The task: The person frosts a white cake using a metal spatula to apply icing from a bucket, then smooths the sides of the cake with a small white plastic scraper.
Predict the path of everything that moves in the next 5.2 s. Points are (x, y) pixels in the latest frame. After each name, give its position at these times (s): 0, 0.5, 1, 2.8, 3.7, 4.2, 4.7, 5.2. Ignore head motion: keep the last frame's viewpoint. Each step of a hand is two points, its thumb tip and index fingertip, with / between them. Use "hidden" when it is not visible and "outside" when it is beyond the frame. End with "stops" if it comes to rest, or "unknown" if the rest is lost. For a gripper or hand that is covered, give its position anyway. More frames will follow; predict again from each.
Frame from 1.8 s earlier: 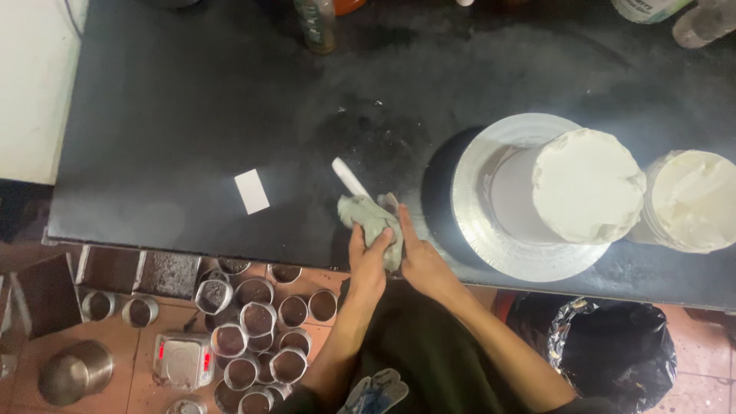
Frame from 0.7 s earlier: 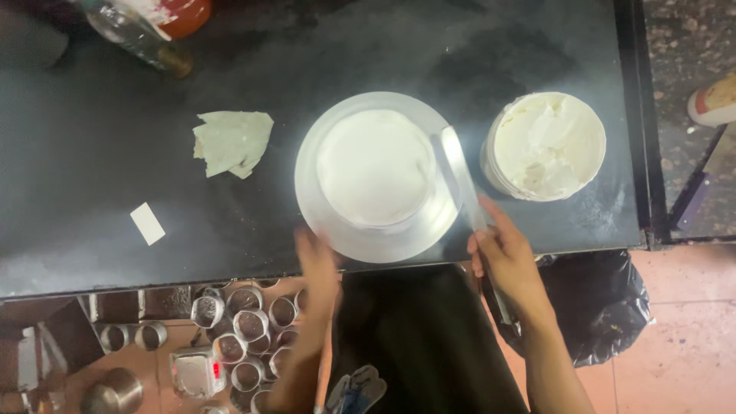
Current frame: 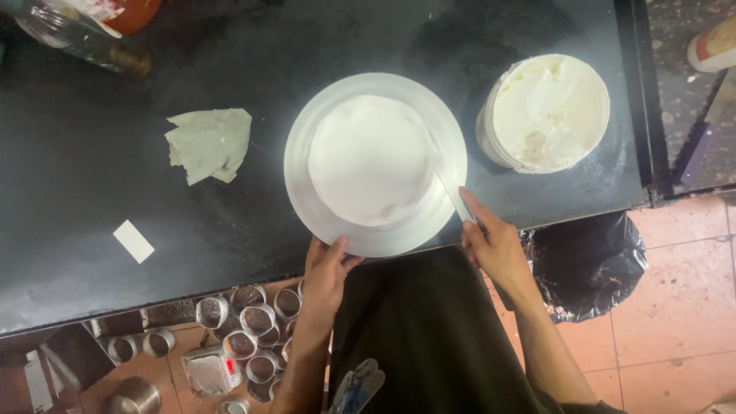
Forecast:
long metal icing spatula: (460, 205) (460, 215) (462, 214) (466, 223) (427, 191) (424, 192) (453, 189) (521, 206)
round silver cake turntable: (375, 166) (374, 166) (371, 164) (346, 173) stops
white frosted cake: (370, 160) (371, 160) (367, 159) (336, 170) stops
left hand: (341, 239)/(338, 220) (337, 235)/(333, 216) (335, 231)/(333, 215) (428, 301)/(429, 281) (451, 236)/(461, 217) (449, 235)/(456, 220) (451, 243)/(461, 221) (471, 254)/(476, 234)
right hand: (466, 224)/(462, 192) (465, 235)/(462, 200) (468, 239)/(467, 206) (468, 241)/(464, 214) (450, 235)/(435, 181) (447, 235)/(434, 182) (464, 230)/(459, 186) (523, 250)/(524, 209)

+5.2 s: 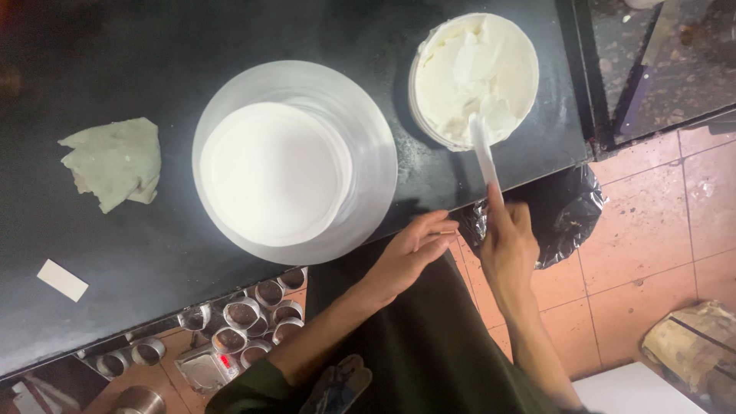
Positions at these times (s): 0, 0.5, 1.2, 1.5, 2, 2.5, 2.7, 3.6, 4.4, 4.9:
long metal icing spatula: (490, 178) (536, 154) (489, 175) (419, 183) (373, 186) (363, 187) (364, 186) (356, 187) (350, 193) (344, 198)
round silver cake turntable: (296, 162) (310, 153) (290, 157) (288, 156) (259, 162) stops
white frosted cake: (274, 174) (274, 174) (270, 158) (269, 154) (230, 172) stops
left hand: (443, 241)/(446, 213) (376, 227)/(385, 207) (216, 233)/(218, 221) (268, 256)/(270, 246) (408, 227)/(420, 186) (399, 227)/(414, 192) (397, 226)/(413, 191) (391, 224)/(405, 190) (387, 227)/(400, 193) (384, 230)/(395, 193)
right hand: (495, 224)/(493, 183) (541, 148)/(533, 147) (491, 189)/(485, 174) (431, 196)/(413, 165) (416, 223)/(384, 191) (402, 223)/(368, 188) (404, 220)/(369, 187) (402, 220)/(364, 187) (397, 224)/(355, 193) (391, 222)/(347, 193)

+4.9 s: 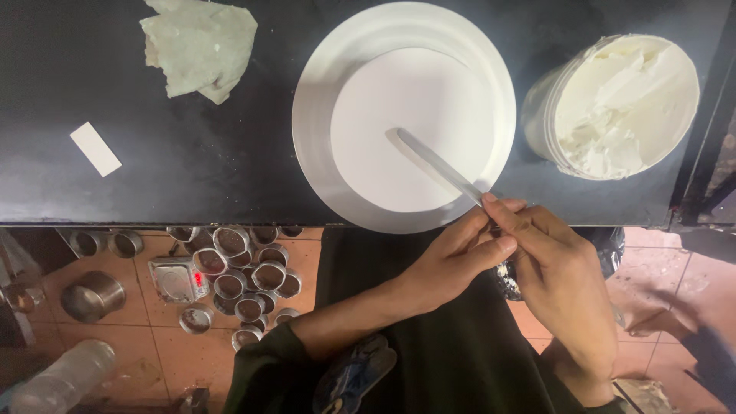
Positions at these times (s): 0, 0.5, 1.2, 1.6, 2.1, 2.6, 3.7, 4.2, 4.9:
long metal icing spatula: (473, 193) (627, 164) (634, 230) (554, 194) (524, 238) (511, 235) (501, 212) stops
round silver cake turntable: (404, 117) (404, 117) (393, 118) (384, 112) (398, 124) stops
white frosted cake: (409, 129) (409, 129) (409, 129) (373, 98) (406, 133) stops
left hand: (507, 244)/(521, 207) (500, 254)/(515, 237) (413, 207)/(427, 191) (286, 146)/(290, 136) (482, 276)/(486, 239) (523, 335)/(548, 340) (513, 337)/(547, 324) (514, 346)/(550, 319) (519, 339)/(555, 312)
right hand: (519, 239)/(491, 194) (625, 200)/(631, 164) (617, 266)/(641, 238) (554, 205)/(551, 171) (524, 217)/(516, 169) (517, 244)/(517, 166) (508, 232)/(496, 168) (509, 230)/(492, 167) (507, 231)/(491, 173)

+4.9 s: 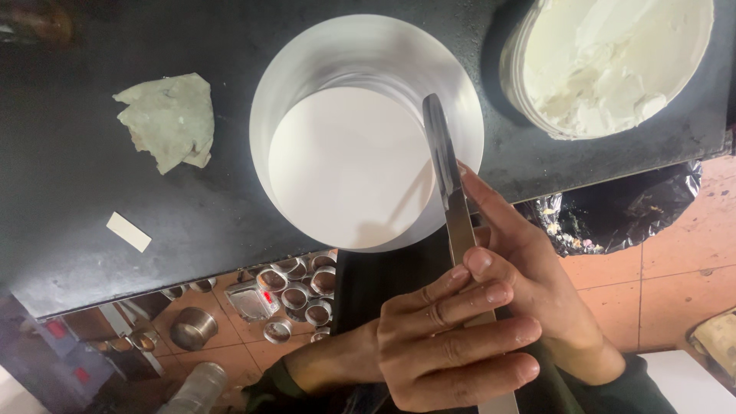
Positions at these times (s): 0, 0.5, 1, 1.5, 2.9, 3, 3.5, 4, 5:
long metal icing spatula: (461, 236) (462, 234) (461, 234) (460, 236) (459, 238) (459, 239) (459, 239) (459, 241) (629, 173)
left hand: (477, 400)/(525, 354) (494, 354)/(529, 347) (495, 331)/(529, 341) (501, 338)/(531, 335) (508, 329)/(527, 314) (508, 329)/(526, 312) (513, 332)/(527, 313) (518, 331)/(525, 313) (511, 292)/(513, 256)
right hand: (471, 256)/(459, 175) (471, 251)/(460, 175) (472, 249)/(462, 178) (472, 244)/(457, 179) (473, 231)/(451, 181) (472, 231)/(450, 181) (470, 231)/(451, 185) (472, 235)/(449, 189) (628, 184)/(609, 187)

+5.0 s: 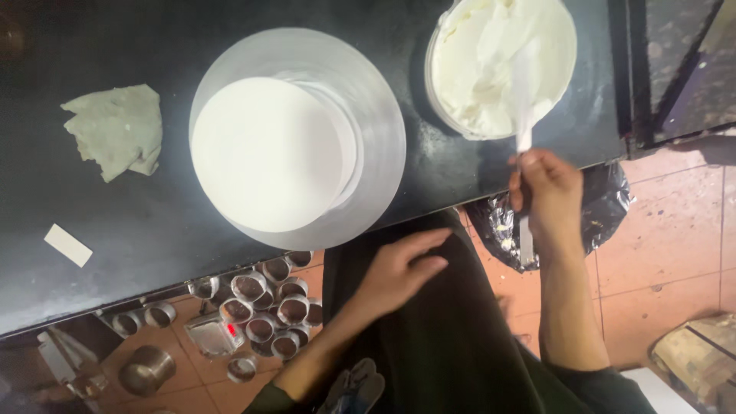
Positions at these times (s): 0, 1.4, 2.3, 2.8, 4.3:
long metal icing spatula: (524, 149) (397, 162) (409, 178) (413, 183) (509, 189)
round silver cake turntable: (298, 139) (288, 127) (282, 131) (282, 132) (274, 141)
white frosted cake: (270, 154) (272, 130) (265, 133) (266, 134) (251, 146)
left hand: (441, 264)/(442, 234) (342, 230)/(339, 204) (330, 227)/(336, 210) (328, 223)/(331, 206) (344, 222)/(357, 203)
right hand: (525, 158)/(512, 165) (401, 170)/(384, 126) (412, 188)/(397, 146) (416, 194)/(401, 153) (510, 222)/(509, 191)

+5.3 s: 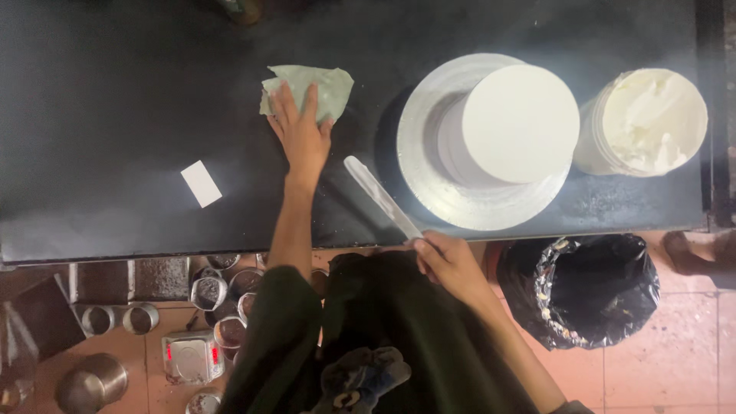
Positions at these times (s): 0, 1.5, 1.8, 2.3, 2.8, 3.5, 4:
long metal icing spatula: (403, 223) (586, 242) (570, 249) (637, 242) outside (609, 74) (535, 77)
pale green cloth: (308, 93) (342, 136) stops
round silver cake turntable: (485, 143) (470, 141) (495, 147) (507, 158) (501, 151) (510, 141) (508, 137)
white frosted cake: (513, 125) (497, 128) (512, 135) (509, 149) (513, 141) (553, 127) (558, 127)
left hand: (328, 122)/(311, 87) (401, 192)/(402, 181) (448, 229)/(447, 224) (457, 238)/(461, 234) (445, 224)/(452, 215) (447, 189)/(443, 177) (451, 189)/(445, 173)
right hand: (419, 242)/(414, 255) (541, 263)/(525, 260) (555, 262)/(542, 259) (630, 268)/(641, 243) outside (735, 130)/(657, 77) (628, 91)/(567, 68)

